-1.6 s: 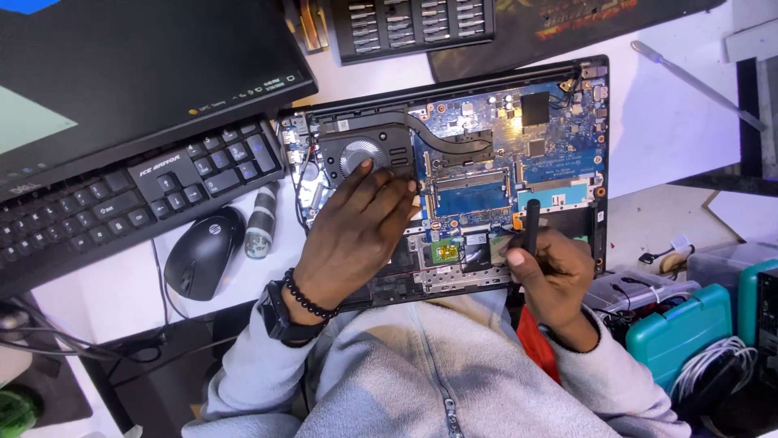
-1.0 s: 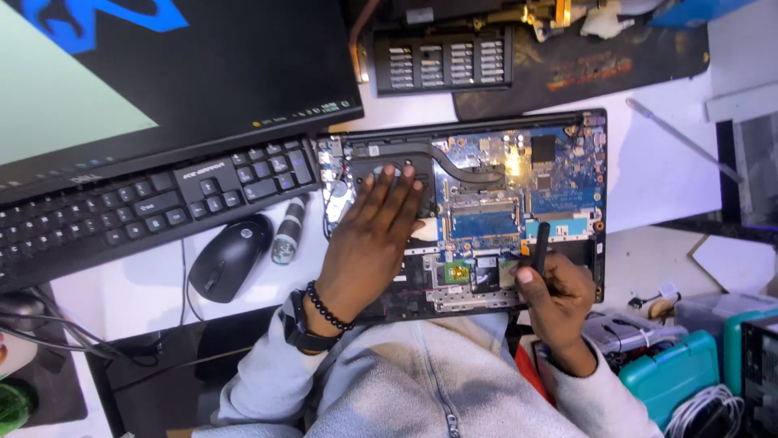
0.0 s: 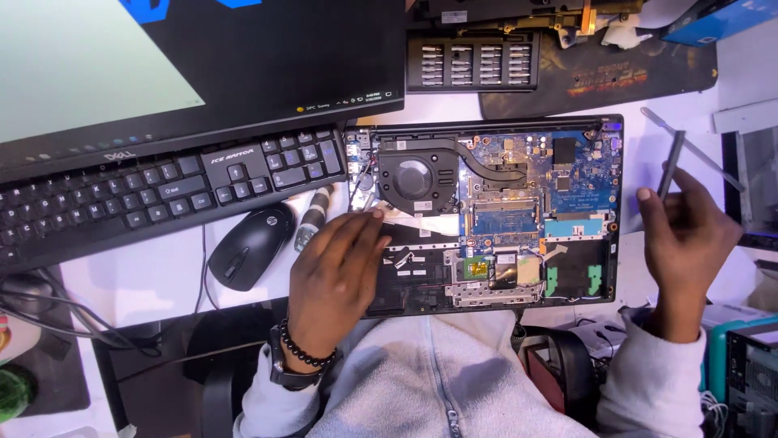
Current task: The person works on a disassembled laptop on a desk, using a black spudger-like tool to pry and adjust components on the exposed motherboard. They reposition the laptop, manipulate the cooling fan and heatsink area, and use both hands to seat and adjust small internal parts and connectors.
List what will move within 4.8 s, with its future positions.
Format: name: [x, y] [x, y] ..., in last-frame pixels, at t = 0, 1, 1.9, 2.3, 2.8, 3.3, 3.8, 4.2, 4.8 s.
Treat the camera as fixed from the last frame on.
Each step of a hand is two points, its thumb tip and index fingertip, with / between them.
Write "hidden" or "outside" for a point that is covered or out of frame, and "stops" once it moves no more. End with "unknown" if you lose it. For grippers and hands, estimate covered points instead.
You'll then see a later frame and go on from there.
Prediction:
black HP wired mouse: [252, 247] [252, 247] [252, 247] [252, 247] [252, 247] [252, 247] [248, 250] [217, 250] [213, 256]
black laptop cable with connector: [362, 195] [364, 209] [386, 198] [393, 195] [387, 189] [377, 187] [380, 193] [385, 193] [387, 190]
left hand: [384, 238]/[382, 216] [367, 210]/[352, 187] [357, 200]/[372, 166] [369, 170]/[384, 155] [362, 181]/[380, 153] [365, 177]/[378, 151] [261, 268]/[224, 221] [214, 284]/[184, 227] [363, 171]/[380, 159]
right hand: [643, 189]/[665, 170] [376, 290]/[377, 263] [409, 233]/[400, 206] [411, 221]/[407, 198] [392, 205]/[388, 184] [380, 199]/[378, 185] [377, 212]/[379, 176] [387, 210]/[384, 178] [413, 195]/[394, 162]

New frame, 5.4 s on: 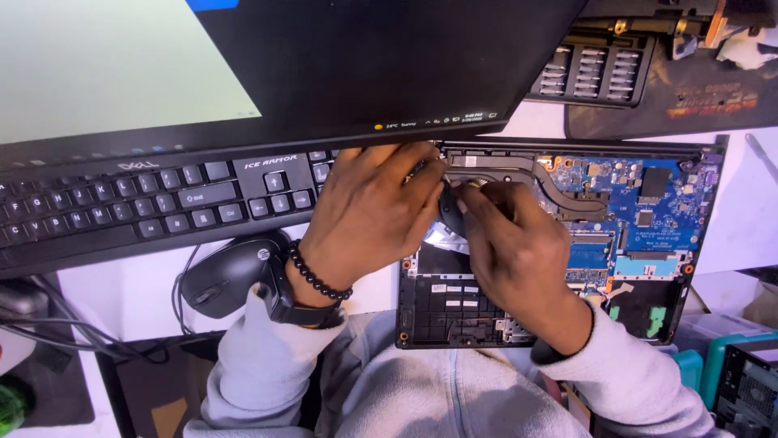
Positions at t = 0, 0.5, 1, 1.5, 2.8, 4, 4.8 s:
black laptop cable with connector: [450, 211] [446, 210] [444, 211] [447, 213] [439, 226] [439, 216] hidden
left hand: [441, 189]/[441, 162] [407, 186]/[437, 162] [403, 183]/[432, 172] [421, 188]/[438, 176] [412, 207]/[435, 190] [427, 194]/[433, 184] [451, 181]/[446, 200]
right hand: [474, 206]/[461, 186] [477, 203]/[463, 175] [459, 205]/[453, 181] [467, 207]/[456, 184] [448, 220]/[450, 205] [458, 254]/[440, 217] [452, 252]/[439, 229]

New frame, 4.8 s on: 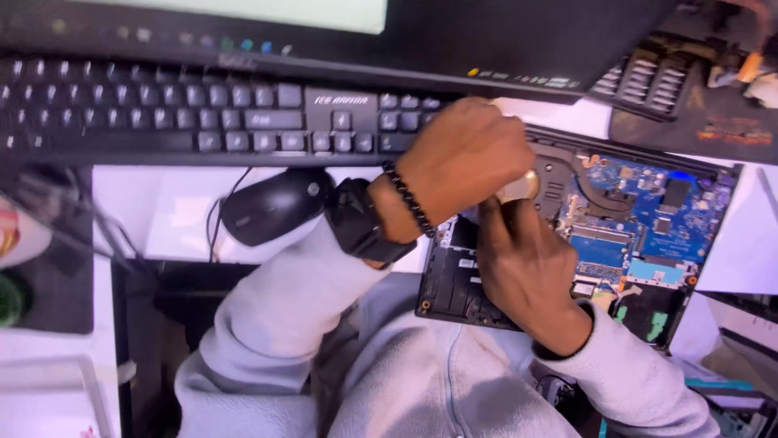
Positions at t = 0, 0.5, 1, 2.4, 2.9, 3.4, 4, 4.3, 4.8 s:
black laptop cable with connector: hidden hidden [505, 217] [496, 218] [500, 222] [510, 246] [523, 248] [527, 240] [535, 229]
left hand: [510, 151]/[502, 169] [501, 179]/[471, 196] [467, 197]/[456, 180] [484, 241]/[494, 205] [489, 225]/[494, 213] [506, 216]/[500, 226] [522, 213]/[507, 230] [502, 223]/[512, 217] [512, 221]/[506, 222]
right hand: [493, 223]/[486, 198] [498, 238]/[502, 228] [499, 236]/[504, 223] [514, 249]/[505, 221] [512, 244]/[506, 225] [513, 263]/[519, 246] [539, 263]/[537, 248] [546, 260]/[546, 244] [551, 236]/[557, 231]

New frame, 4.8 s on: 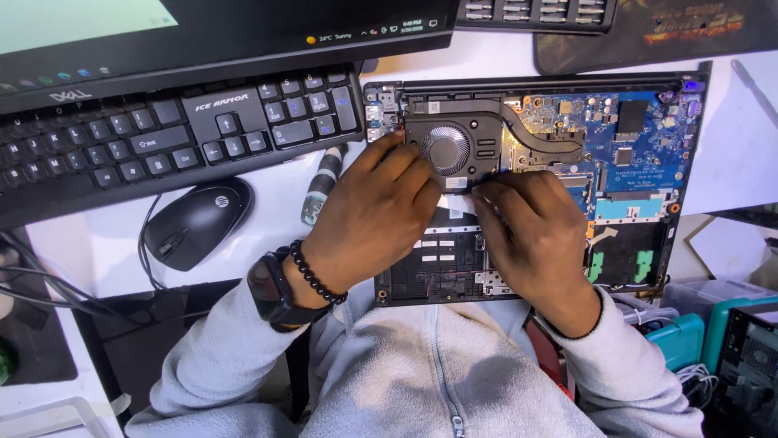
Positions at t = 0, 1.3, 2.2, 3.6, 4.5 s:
black laptop cable with connector: [457, 192] [462, 190] [469, 192] [485, 185] [486, 183]
left hand: [428, 189]/[425, 191] [435, 193]/[429, 208] [426, 195]/[439, 190] [441, 185]/[448, 200] [458, 196]/[464, 195]
right hand: [475, 196]/[481, 189] [473, 195]/[487, 192] [500, 201]/[491, 189] [506, 190]/[505, 180] [506, 174]/[497, 177]

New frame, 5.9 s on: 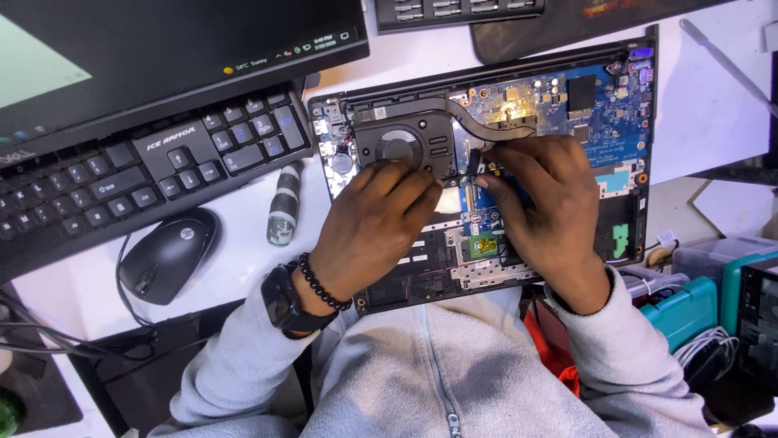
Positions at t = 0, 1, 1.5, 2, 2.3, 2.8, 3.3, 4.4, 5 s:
black laptop cable with connector: [464, 176] [476, 170] [499, 155] [493, 153] [486, 157] [483, 158] [473, 156] [459, 161] [462, 159]
left hand: [423, 202]/[436, 186] [474, 186]/[467, 152] [484, 180]/[498, 142] [484, 171]/[488, 133] [483, 171]/[476, 138] [478, 168]/[466, 156] [470, 174]/[463, 152] [422, 201]/[430, 191] [454, 197]/[448, 179]
right hand: [482, 173]/[490, 152] [490, 172]/[494, 148] [515, 161]/[521, 152] [518, 158]/[522, 149] [517, 159]/[522, 148] [507, 166]/[511, 152] [484, 168]/[486, 142] [476, 164]/[465, 135] [473, 162]/[468, 140]

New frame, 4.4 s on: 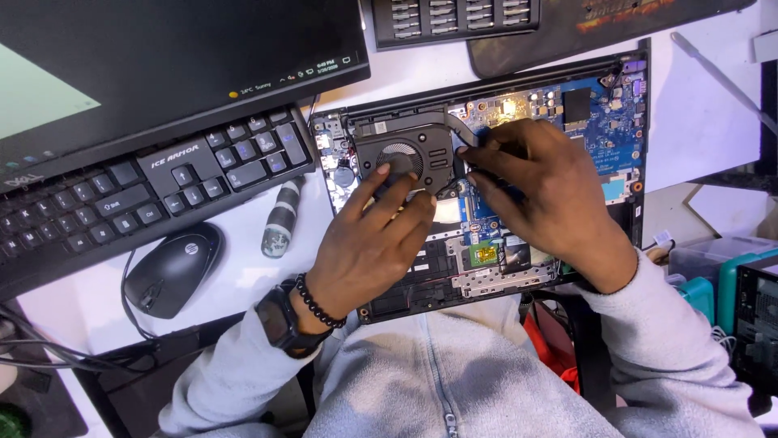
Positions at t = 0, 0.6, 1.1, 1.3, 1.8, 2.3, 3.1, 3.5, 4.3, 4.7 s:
black laptop cable with connector: [458, 174] [461, 172] [467, 164] [471, 161] [476, 162] [475, 163] [469, 164] [468, 165] [471, 155] [474, 155]
left hand: [423, 214]/[430, 204] [454, 210]/[448, 192] [469, 187]/[462, 146] [474, 183]/[467, 151] [470, 176]/[461, 144] [473, 176]/[466, 148] [471, 177]/[460, 156] [472, 178]/[464, 166] [466, 177]/[459, 168] [471, 176]/[464, 160]
right hand: [474, 177]/[464, 149] [472, 175]/[467, 154] [476, 175]/[476, 146] [481, 167]/[483, 161] [489, 166]/[489, 153] [490, 161]/[487, 150] [480, 163]/[479, 158] [476, 165]/[475, 158] [474, 159]/[487, 172] [486, 161]/[480, 166]

